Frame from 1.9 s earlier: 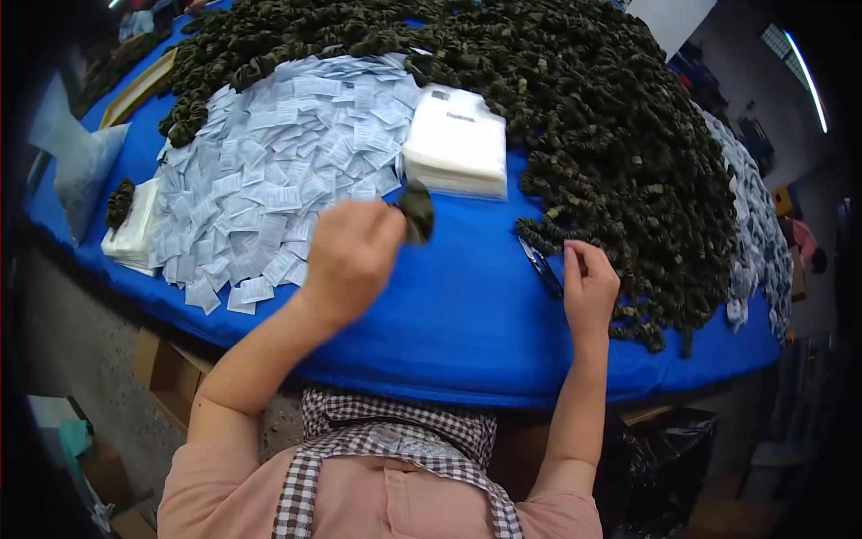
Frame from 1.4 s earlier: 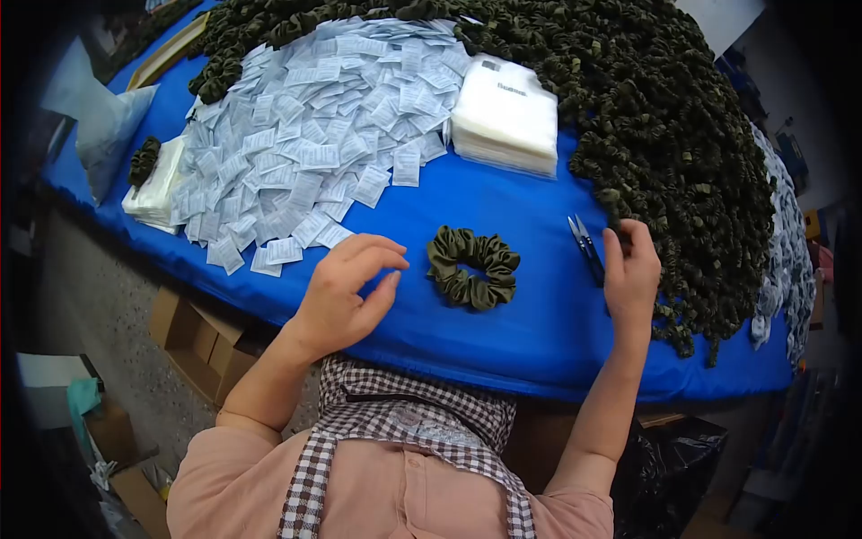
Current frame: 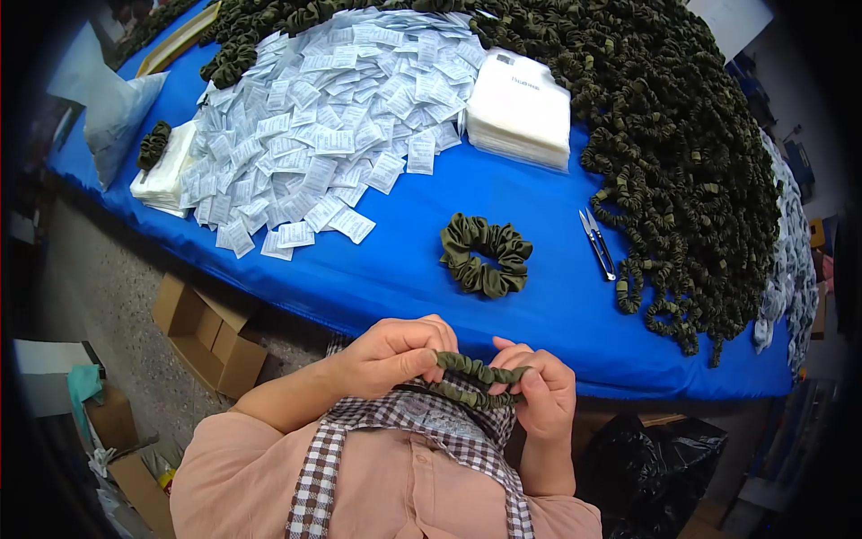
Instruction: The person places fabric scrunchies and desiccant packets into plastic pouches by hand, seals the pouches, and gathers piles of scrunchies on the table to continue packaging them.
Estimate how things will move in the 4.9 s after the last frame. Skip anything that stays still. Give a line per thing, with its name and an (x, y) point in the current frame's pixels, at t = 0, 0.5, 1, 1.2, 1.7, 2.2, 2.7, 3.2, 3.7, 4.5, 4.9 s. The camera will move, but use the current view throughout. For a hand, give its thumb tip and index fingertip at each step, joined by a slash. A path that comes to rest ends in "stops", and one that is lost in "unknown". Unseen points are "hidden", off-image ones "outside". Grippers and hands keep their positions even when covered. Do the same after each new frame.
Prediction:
large green scrunchie: (485, 255) (485, 255) (500, 262) (497, 270) (504, 271) (530, 248) (533, 260) (548, 256) (559, 255) (525, 315) (515, 294)
thin green scrunchie: (477, 381) (525, 358) (556, 309) (514, 266) (508, 269) (537, 247) hidden hidden hidden hidden hidden
white desiccant packet: (385, 172) (385, 172) (385, 172) (385, 172) (385, 172) (412, 161) (536, 245) (552, 255) (566, 258) (530, 307) (513, 267)
clear plastic pouch: hidden hidden hidden hidden hidden hidden hidden (541, 95) (538, 100) (488, 236) (484, 215)
left hand: (446, 369)/(441, 376) (471, 295)/(465, 298) (485, 256)/(501, 249) (482, 259)/(505, 249) (489, 269)/(489, 255) (418, 157)/(401, 159) (528, 252)/(525, 242) (528, 162)/(517, 164) (511, 98)/(508, 97) (502, 282)/(496, 279) (498, 306)/(522, 256)
right hand: (490, 368)/(485, 378) (543, 331)/(535, 344) (573, 303)/(572, 303) (528, 263)/(535, 263) (525, 266)/(519, 252) (544, 244)/(548, 233) (542, 247)/(546, 233) (557, 252)/(561, 232) (571, 255)/(577, 234) (536, 305)/(544, 282) (536, 265)/(549, 248)

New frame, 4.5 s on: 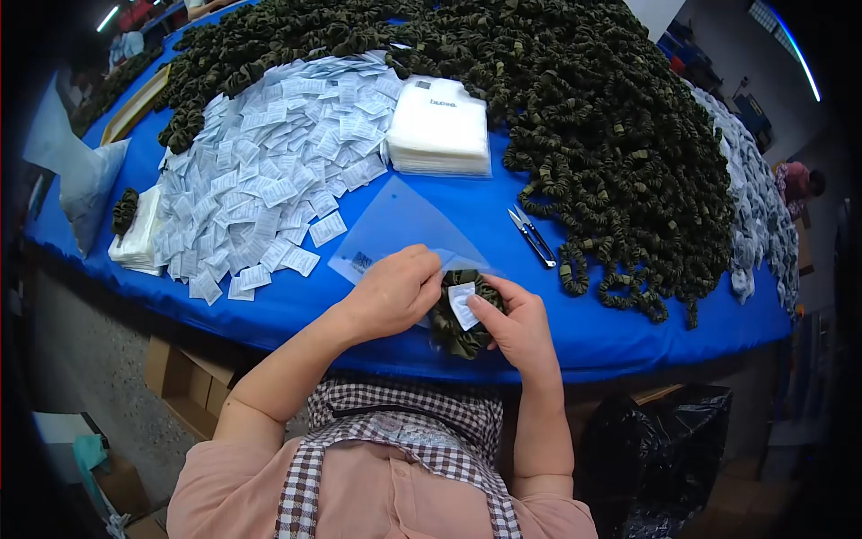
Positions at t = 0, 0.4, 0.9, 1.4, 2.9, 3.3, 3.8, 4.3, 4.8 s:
large green scrunchie: (465, 314) (450, 296) (450, 299) (450, 292) (475, 218) (445, 223) (441, 223) (441, 225) (451, 230)
white desiccant packet: (465, 305) (441, 271) (444, 284) (443, 281) (481, 205) (441, 206) (437, 208) (436, 209) (444, 213)
clear plastic pouch: (404, 245) (400, 229) (397, 232) (425, 222) (483, 216) (443, 233) (439, 233) (441, 237) (446, 247)
thin adhesive backing strip: hidden hidden hidden hidden hidden hidden (446, 292) (530, 287) (656, 501)
left hand: (434, 286)/(428, 285) (438, 310)/(448, 260) (436, 334)/(453, 273) (427, 318)/(450, 265) (431, 247)/(431, 237) (407, 280)/(400, 296) (408, 286)/(403, 306) (391, 285)/(384, 304) (390, 275)/(379, 292)
right hand: (471, 302)/(479, 281) (465, 266)/(476, 248) (481, 246)/(483, 236) (478, 259)/(475, 250) (462, 268)/(461, 254) (443, 289)/(442, 279) (416, 303)/(417, 299) (575, 290)/(583, 292) (678, 486)/(673, 486)

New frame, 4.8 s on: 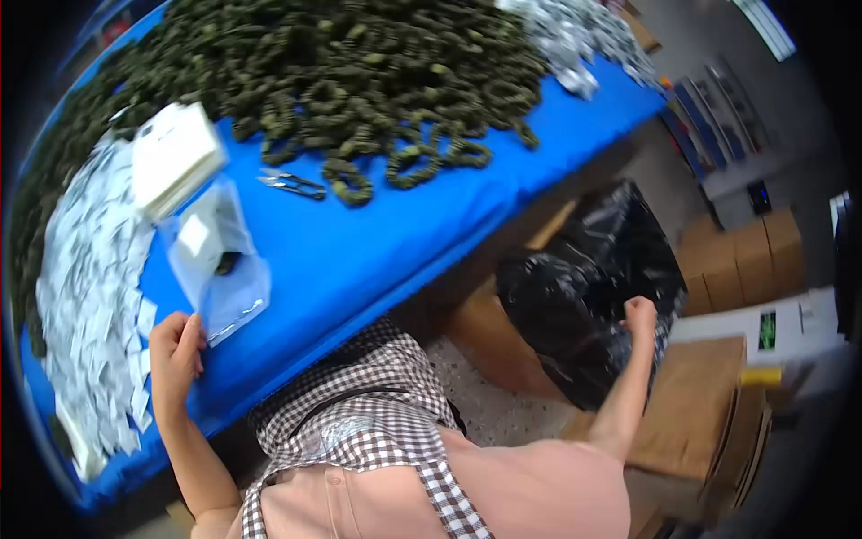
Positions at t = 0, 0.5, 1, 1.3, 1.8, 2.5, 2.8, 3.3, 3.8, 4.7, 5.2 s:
large green scrunchie: (209, 243) (198, 244) (194, 251) (199, 253) (203, 253) outside hidden hidden hidden hidden hidden
white desiccant packet: (194, 234) (187, 239) (191, 254) (197, 254) (201, 250) hidden hidden hidden hidden hidden hidden
clear plastic pouch: (215, 260) (205, 260) (194, 255) (199, 255) (205, 256) outside hidden hidden hidden hidden hidden
left hand: (196, 320)/(200, 340) (198, 318)/(197, 299) (183, 304)/(184, 307) (177, 288)/(179, 295) (179, 281)/(167, 267) (202, 289)/(180, 247) (206, 289)/(177, 248) (113, 327)/(105, 279) unknown
right hand: (637, 295)/(634, 297) (285, 247)/(264, 242) (250, 270)/(252, 266) (241, 235)/(253, 238) (223, 208)/(225, 184) outside (436, 66)/(430, 68) (163, 189)/(163, 186) (66, 124)/(74, 128) (51, 137)/(67, 135) unknown

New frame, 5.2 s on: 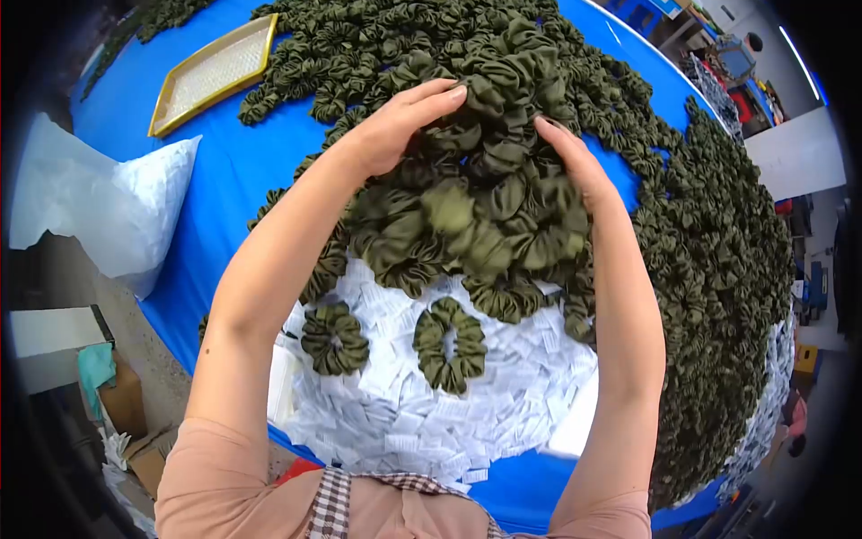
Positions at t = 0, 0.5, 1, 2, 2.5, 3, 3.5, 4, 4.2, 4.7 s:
bunch of green scrunchies: (474, 175) (430, 362) (436, 355) (436, 355) hidden hidden hidden hidden hidden hidden
bunch of green scrunchies: hidden (452, 243) (452, 243) (484, 145) (465, 352) (453, 347) stops
left hand: (460, 103)/(471, 106) (383, 450)/(406, 407) (327, 223)/(362, 172) (455, 69)/(498, 90) (408, 464)/(457, 417) (383, 507)/(416, 481) (417, 520)/(424, 503) (501, 517)/(515, 498) (502, 517)/(516, 498) (496, 520)/(507, 510)
right hand: (538, 127)/(526, 124) (480, 425)/(491, 386) (616, 209)/(627, 180) (542, 108)/(516, 110) (476, 450)/(497, 401) (444, 504)/(471, 464) (529, 483)/(558, 463) (529, 495)/(531, 494) (535, 498)/(537, 498) (625, 463)/(632, 460)

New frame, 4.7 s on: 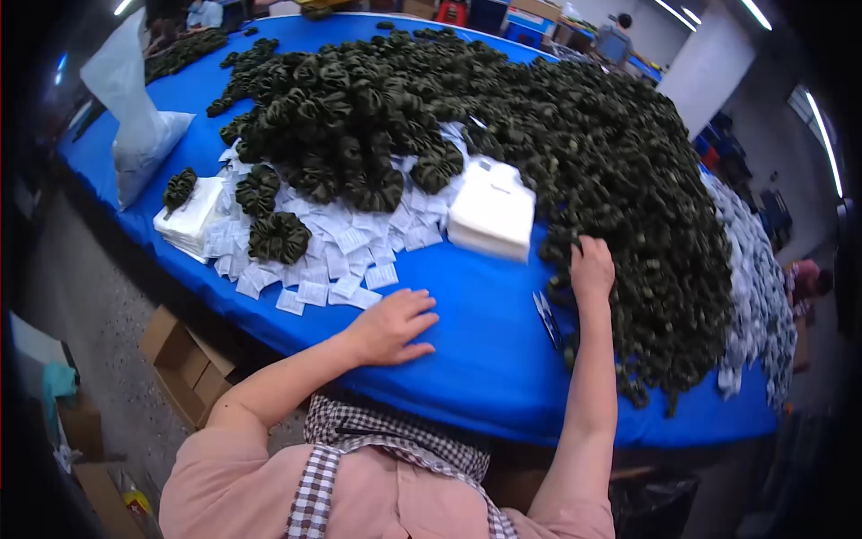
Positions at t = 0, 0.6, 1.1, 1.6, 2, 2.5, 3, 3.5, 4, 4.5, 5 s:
thin green scrunchie: (576, 240) (463, 349) (448, 382) (415, 372) (456, 337) (494, 333) (493, 344) (528, 335) (480, 336) (477, 346) (478, 344)
large green scrunchie: hidden hidden hidden hidden hidden (419, 88) (475, 330) (471, 330) (469, 342) stops
left hand: (431, 350)/(437, 319) (460, 338)/(464, 345) (453, 351)/(451, 369) (418, 343)/(410, 364) (392, 217)/(386, 214) (386, 105)/(401, 94) (452, 321)/(473, 311) (447, 340)/(465, 325) (438, 350)/(445, 329) outside/(563, 53) (51, 341)/(477, 38)
right hand: (576, 251)/(581, 243) (491, 344)/(478, 346) (459, 352)/(459, 369) (426, 351)/(427, 359) (463, 340)/(464, 345) (502, 330)/(501, 333) (510, 340)/(504, 343) (537, 323)/(524, 329) (486, 329)/(492, 328) (480, 338)/(496, 328) (482, 339)/(497, 330)

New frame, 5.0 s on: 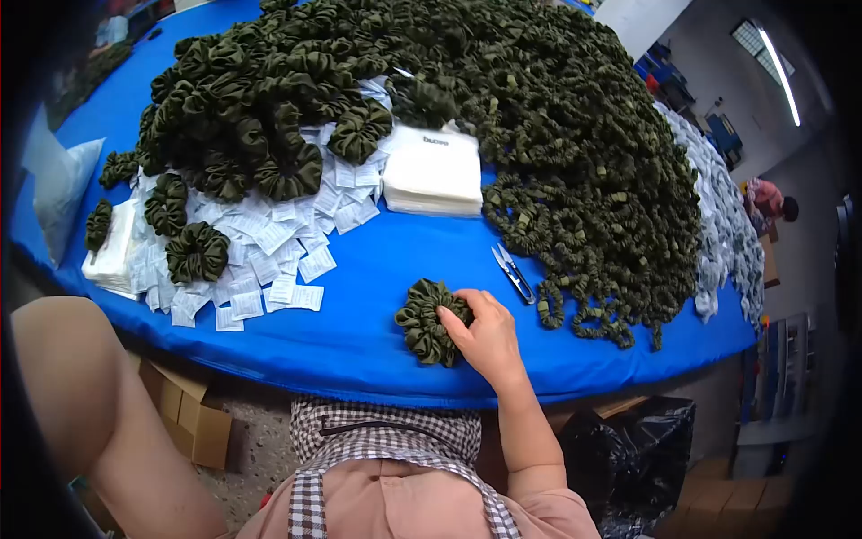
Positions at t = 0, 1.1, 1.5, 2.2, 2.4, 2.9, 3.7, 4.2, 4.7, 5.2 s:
thin green scrunchie: (442, 319) (447, 304) (438, 307) (477, 283) (479, 283) (473, 285) hidden hidden hidden hidden
large green scrunchie: (434, 322) (442, 308) (434, 310) (472, 284) (473, 284) (468, 286) (472, 297) (473, 293) (472, 295) (480, 300)
white desiccant packet: hidden hidden hidden hidden hidden (331, 202) (478, 287) (480, 297) (468, 297) (482, 288)
right hand: (445, 314)/(459, 299) (450, 290)/(465, 281) (448, 294)/(465, 290) (486, 266)/(492, 247) (485, 268)/(486, 252) (480, 270)/(483, 252) (481, 274)/(473, 264) (481, 277)/(476, 263) (478, 288)/(478, 263) (480, 287)/(480, 261)

